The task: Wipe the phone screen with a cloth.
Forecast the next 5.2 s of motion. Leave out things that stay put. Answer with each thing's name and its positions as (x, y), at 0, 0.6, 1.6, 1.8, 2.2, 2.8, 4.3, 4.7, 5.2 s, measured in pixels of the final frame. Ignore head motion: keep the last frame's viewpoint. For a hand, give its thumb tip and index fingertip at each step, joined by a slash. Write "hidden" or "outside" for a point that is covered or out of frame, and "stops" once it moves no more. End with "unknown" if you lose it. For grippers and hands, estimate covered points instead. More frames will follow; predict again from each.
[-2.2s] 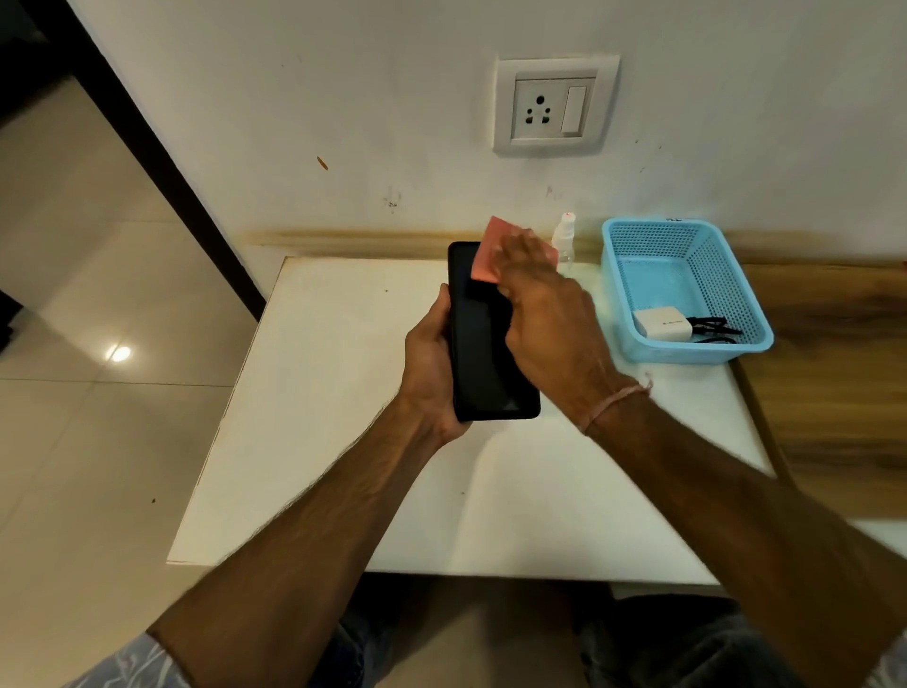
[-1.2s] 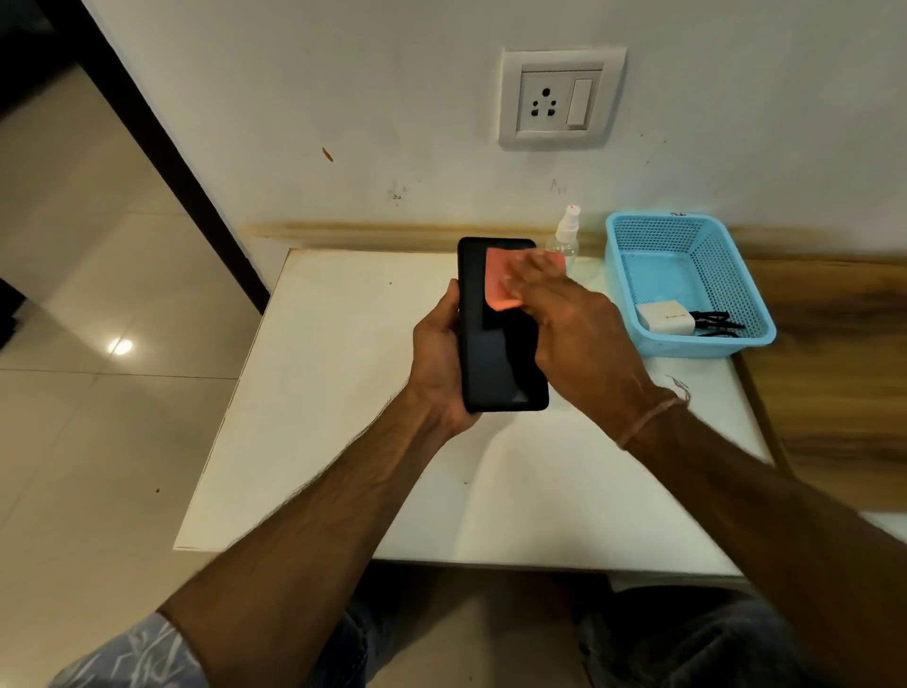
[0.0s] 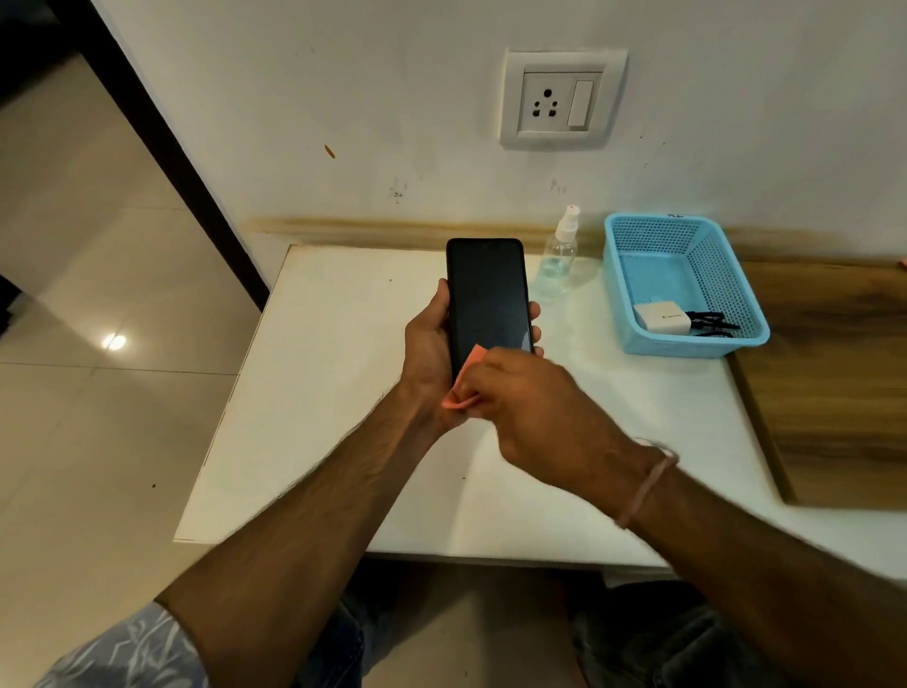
black smartphone: (490, 323) (488, 316) (477, 312) (482, 311) (487, 317) (475, 340) (486, 320) stops
orange cleaning cloth: (478, 380) (478, 381) (485, 355) (498, 348) (499, 345) (487, 384) (519, 352) (492, 374) (497, 388)
left hand: (455, 282)/(519, 299) (450, 278)/(519, 296) (446, 270)/(511, 290) (446, 270)/(510, 288) (450, 274)/(513, 295) (439, 291)/(504, 315) (454, 276)/(519, 303) stops
right hand: (493, 387)/(470, 372) (483, 430)/(468, 395) (470, 384)/(476, 360) (469, 395)/(482, 361) (469, 394)/(479, 350) (491, 440)/(471, 384) (546, 394)/(504, 347) (525, 418)/(478, 374) (536, 416)/(487, 376)

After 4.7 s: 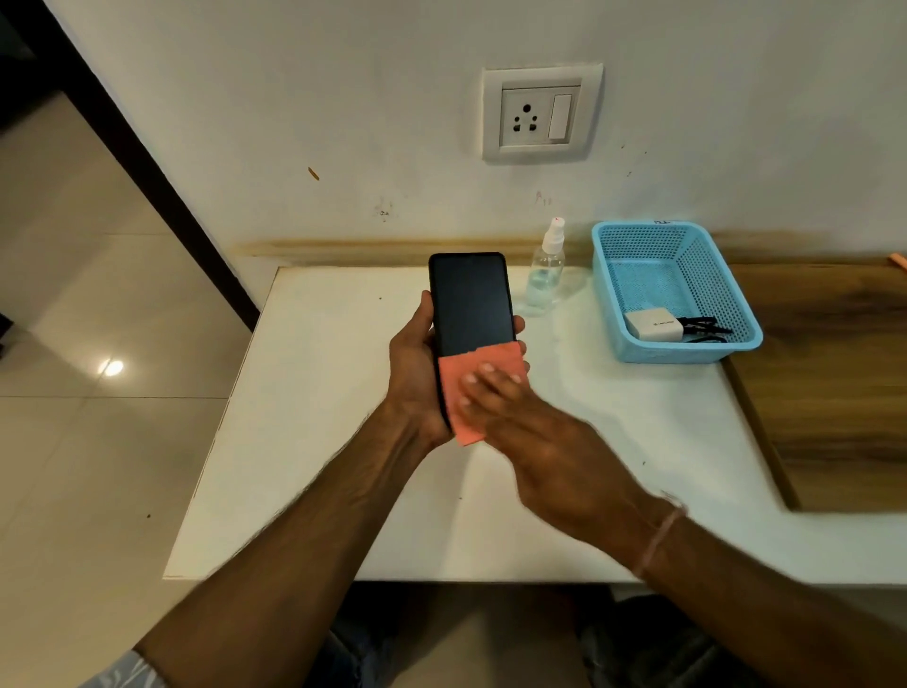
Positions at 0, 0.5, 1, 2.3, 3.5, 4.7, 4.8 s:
orange cleaning cloth: (483, 392) (488, 406) (497, 373) (487, 308) (478, 346) (480, 388) (493, 383)
right hand: (519, 435)/(469, 392) (529, 433)/(478, 394) (524, 415)/(483, 370) (491, 370)/(457, 317) (496, 407)/(456, 356) (516, 435)/(463, 393) (543, 416)/(481, 386)

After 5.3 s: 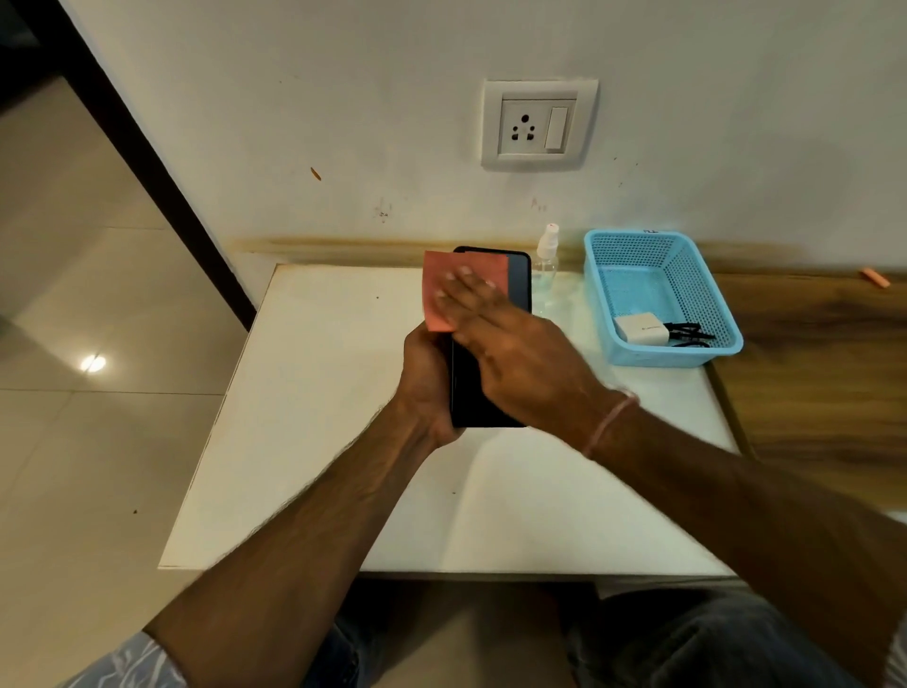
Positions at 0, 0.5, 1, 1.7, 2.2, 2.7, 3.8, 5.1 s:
black smartphone: (493, 338) (493, 340) (507, 354) (496, 347) (501, 341) (470, 328) (478, 328) (484, 324)
orange cleaning cloth: (465, 292) (497, 271) (466, 286) (486, 278) (513, 274) (510, 393) (512, 395) (506, 333)
left hand: (459, 301)/(507, 308) (458, 293)/(520, 311) (479, 301)/(540, 325) (466, 296)/(526, 319) (449, 299)/(508, 313) (427, 293)/(497, 300) (443, 285)/(515, 301) (443, 282)/(511, 299)
right hand: (485, 326)/(457, 277) (494, 277)/(482, 254) (446, 268)/(450, 262) (470, 258)/(480, 250) (517, 255)/(528, 261) (516, 373)/(527, 383) (493, 396)/(513, 397) (508, 321)/(510, 311)

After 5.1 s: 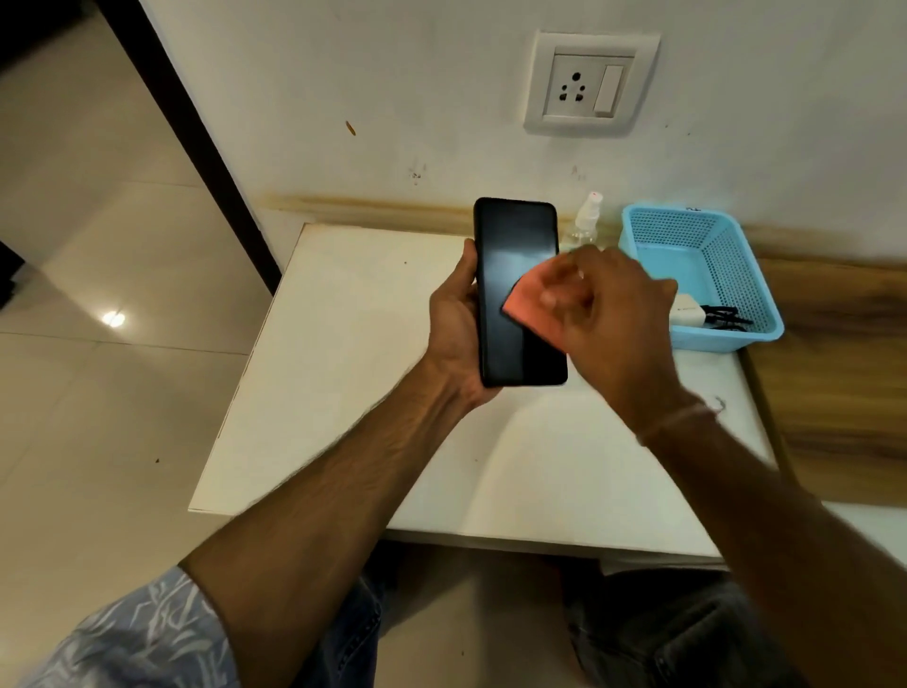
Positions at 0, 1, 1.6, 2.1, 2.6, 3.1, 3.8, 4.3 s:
black smartphone: (520, 292) (510, 305) (516, 310) (516, 311) (514, 312) (514, 311) (522, 321) (517, 313)
orange cleaning cloth: (543, 302) (520, 314) (526, 330) (526, 321) (528, 353) (541, 335) (512, 329) (515, 302)
left hand: (481, 247)/(550, 268) (474, 256)/(543, 279) (481, 259)/(552, 288) (479, 263)/(549, 285) (486, 263)/(554, 285) (486, 265)/(554, 291) (491, 269)/(556, 298) (485, 263)/(555, 291)
right hand: (546, 289)/(549, 279) (526, 346)/(507, 310) (553, 371)/(520, 330) (509, 367)/(506, 326) (539, 395)/(535, 361) (559, 381)/(538, 318) (514, 391)/(503, 325) (511, 371)/(502, 308)

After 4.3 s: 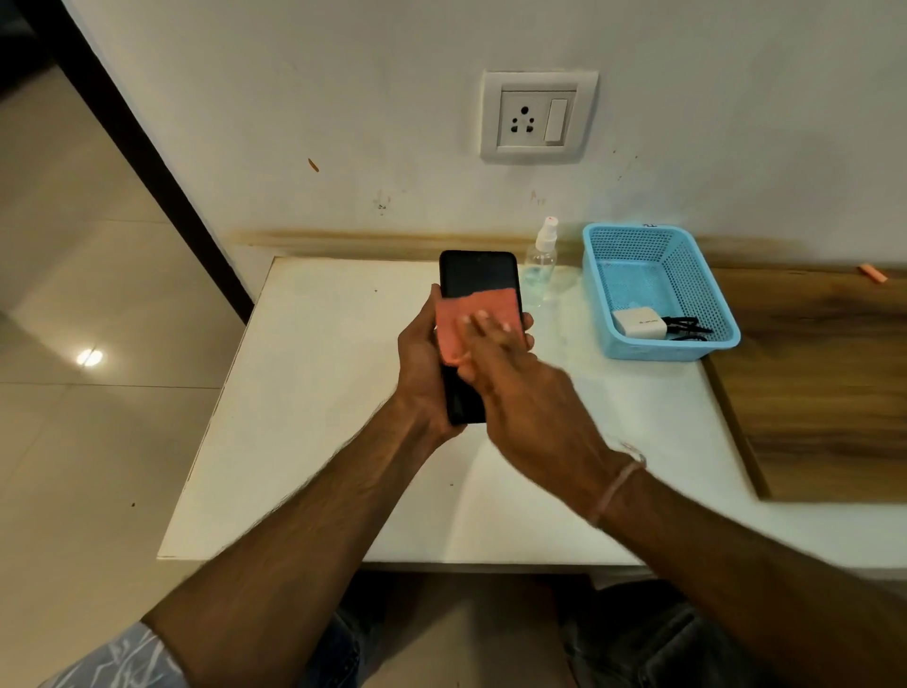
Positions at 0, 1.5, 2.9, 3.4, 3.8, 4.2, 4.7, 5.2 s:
black smartphone: (482, 336) (491, 342) (468, 331) (486, 337) (491, 340) (474, 333) (464, 333) (478, 337)
orange cleaning cloth: (478, 326) (506, 315) (464, 367) (467, 300) (507, 274) (465, 373) (453, 355) (462, 295)
left hand: (447, 289)/(518, 312) (454, 294)/(518, 314) (431, 287)/(499, 302) (448, 294)/(510, 305) stops
right hand: (477, 395)/(465, 333) (498, 334)/(501, 290) (461, 434)/(457, 367) (456, 360)/(456, 304) (494, 291)/(492, 258) (486, 414)/(466, 359) (465, 415)/(448, 354) (452, 349)/(451, 294)

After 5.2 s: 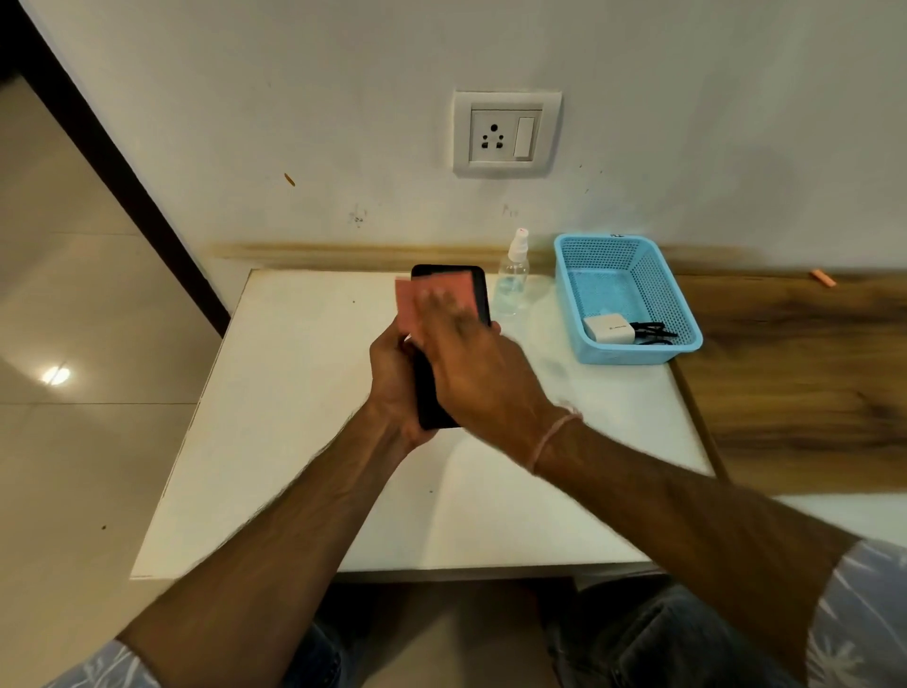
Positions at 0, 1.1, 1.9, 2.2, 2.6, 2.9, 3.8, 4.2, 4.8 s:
orange cleaning cloth: (437, 305) (451, 302) (449, 343) (461, 272) (465, 341) (442, 330) (486, 348) (466, 404) (456, 314)
left hand: (419, 306)/(478, 316) (430, 303)/(487, 315) (419, 298)/(484, 315) (435, 303)/(486, 317) (419, 298)/(478, 315) (427, 303)/(488, 319) (435, 306)/(499, 326) (424, 303)/(495, 324) (427, 304)/(488, 318)
right hand: (427, 358)/(426, 305) (437, 347)/(442, 291) (472, 393)/(445, 340) (451, 291)/(449, 255) (481, 366)/(463, 317) (436, 374)/(432, 318) (492, 373)/(483, 328) (490, 455)/(472, 390) (445, 364)/(448, 316)

